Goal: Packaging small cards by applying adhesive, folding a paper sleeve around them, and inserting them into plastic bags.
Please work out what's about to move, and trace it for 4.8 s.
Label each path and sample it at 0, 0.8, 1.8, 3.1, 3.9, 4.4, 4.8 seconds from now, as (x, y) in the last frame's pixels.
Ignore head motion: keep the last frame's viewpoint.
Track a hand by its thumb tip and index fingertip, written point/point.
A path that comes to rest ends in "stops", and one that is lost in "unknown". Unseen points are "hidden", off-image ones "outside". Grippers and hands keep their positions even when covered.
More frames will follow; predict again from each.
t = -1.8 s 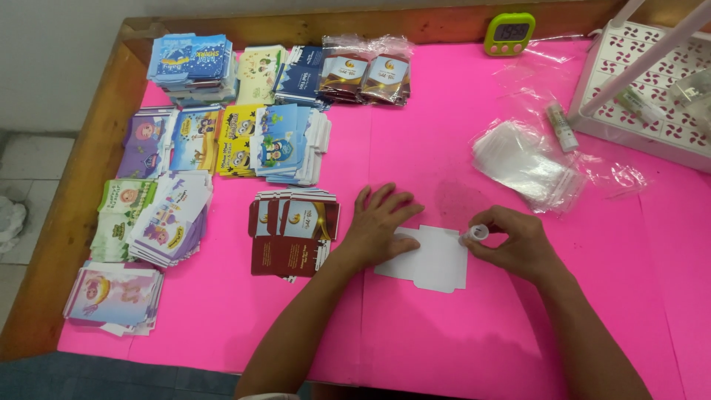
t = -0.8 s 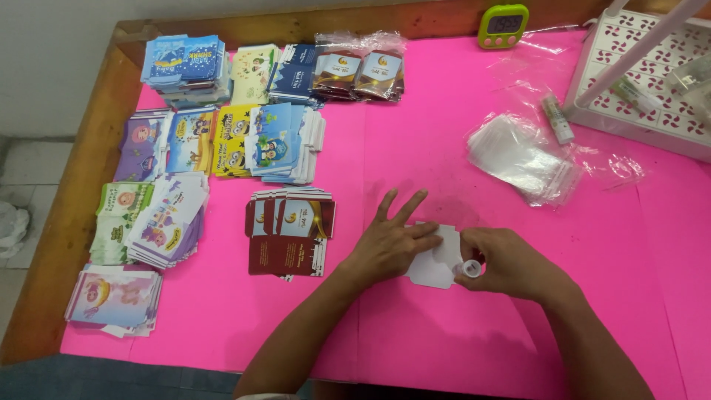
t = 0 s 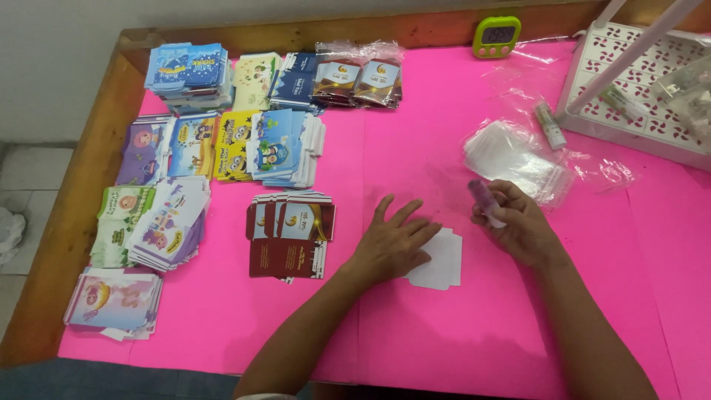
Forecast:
maroon paper sleeve with white inside: (433, 259) (436, 258) (422, 255) (425, 258) (422, 257) (412, 251) (411, 250)
left hand: (431, 254)/(438, 226) (423, 251)/(434, 238) (428, 258)/(444, 233) (422, 252)/(438, 242) (429, 252)/(447, 250) (437, 280)/(440, 280) (429, 285)/(433, 284)
right hand: (492, 213)/(488, 188) (468, 205)/(478, 182) (475, 236)/(464, 229) (454, 241)/(450, 233) (450, 243)/(448, 236) (450, 241)/(450, 238) (455, 248)/(447, 246)

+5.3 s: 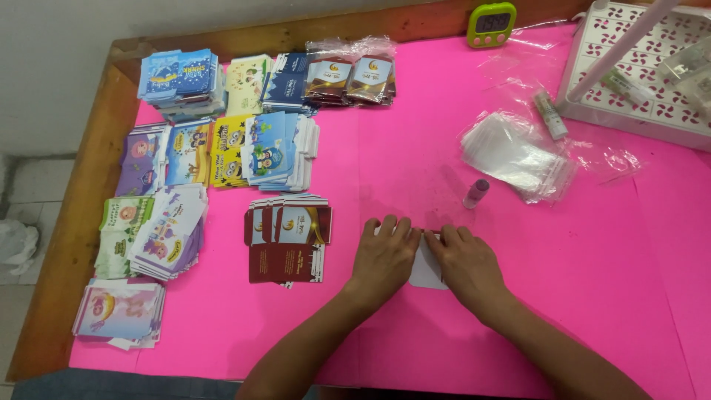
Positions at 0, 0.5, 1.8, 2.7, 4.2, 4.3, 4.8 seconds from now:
maroon paper sleeve with white inside: (422, 261) (418, 261) (417, 258) (431, 260) (432, 261) (431, 263) (428, 210)
left hand: (409, 239)/(411, 235) (402, 239)/(408, 224) (403, 217)/(398, 202) (416, 239)/(428, 215) (412, 284)/(434, 214) (413, 275)/(434, 210) (400, 213)/(409, 222)
right hand: (444, 250)/(432, 237) (442, 249)/(418, 232) (444, 250)/(419, 233) (444, 247)/(438, 235) (443, 249)/(441, 231) (442, 251)/(442, 234) (449, 224)/(444, 224)

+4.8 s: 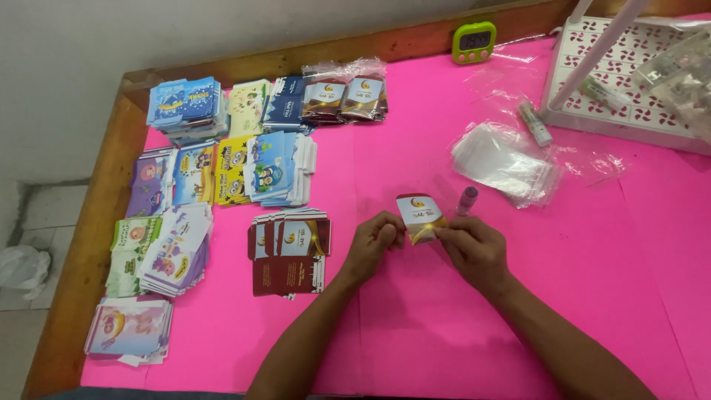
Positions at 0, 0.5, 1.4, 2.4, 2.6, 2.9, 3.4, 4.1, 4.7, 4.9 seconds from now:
maroon paper sleeve with white inside: (421, 219) (403, 214) (409, 219) (394, 211) (384, 205) (388, 210) (395, 220) (399, 231) stops
clear plastic bag: hidden (504, 164) (446, 227) (408, 260) (413, 260) (423, 271) (425, 272) (436, 271) (437, 262) (438, 260)
left hand: (395, 223)/(404, 232) (407, 229)/(400, 208) (412, 234)/(419, 218) (396, 221)/(405, 226) (385, 216)/(379, 191) (385, 216)/(363, 185) (392, 221)/(372, 200) (397, 232)/(387, 195) stops
right hand: (442, 231)/(437, 232) (524, 180)/(522, 174) (462, 220)/(463, 219) (431, 238)/(429, 231) (423, 241)/(423, 236) (426, 243)/(421, 246) (420, 245)/(420, 248) (429, 240)/(434, 225) stops

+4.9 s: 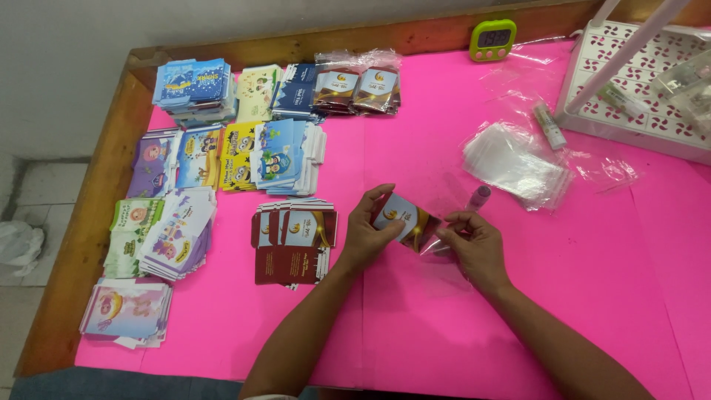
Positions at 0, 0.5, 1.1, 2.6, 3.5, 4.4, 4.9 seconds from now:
maroon paper sleeve with white inside: (408, 222) (405, 228) (408, 228) (418, 235) (425, 243) (426, 244) (428, 250)
clear plastic bag: (444, 256) (439, 262) (442, 267) (439, 260) (435, 260) (429, 252) (429, 254)
left hand: (401, 224)/(393, 187) (403, 234)/(405, 195) (404, 233)/(403, 190) (403, 215)/(405, 209) (404, 217)/(412, 210) (409, 219)/(410, 215) (414, 223)/(414, 220)
right hand: (436, 232)/(444, 220) (432, 238)/(435, 230) (430, 245)/(429, 217) (428, 244)/(429, 225) (434, 252)/(433, 208) stops

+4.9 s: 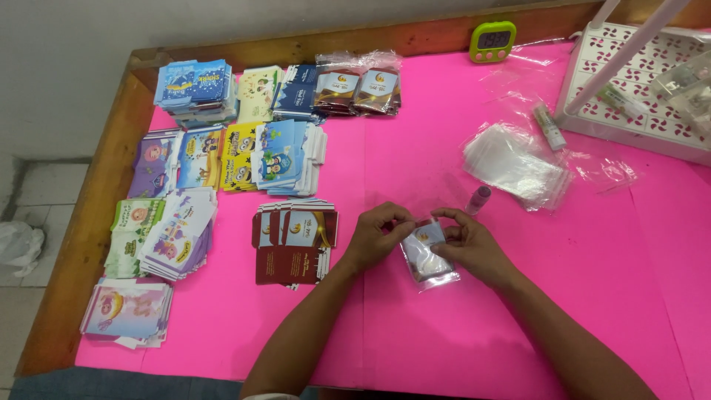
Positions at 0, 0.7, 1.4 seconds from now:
clear plastic bag: (429, 254) (430, 254) (423, 241)

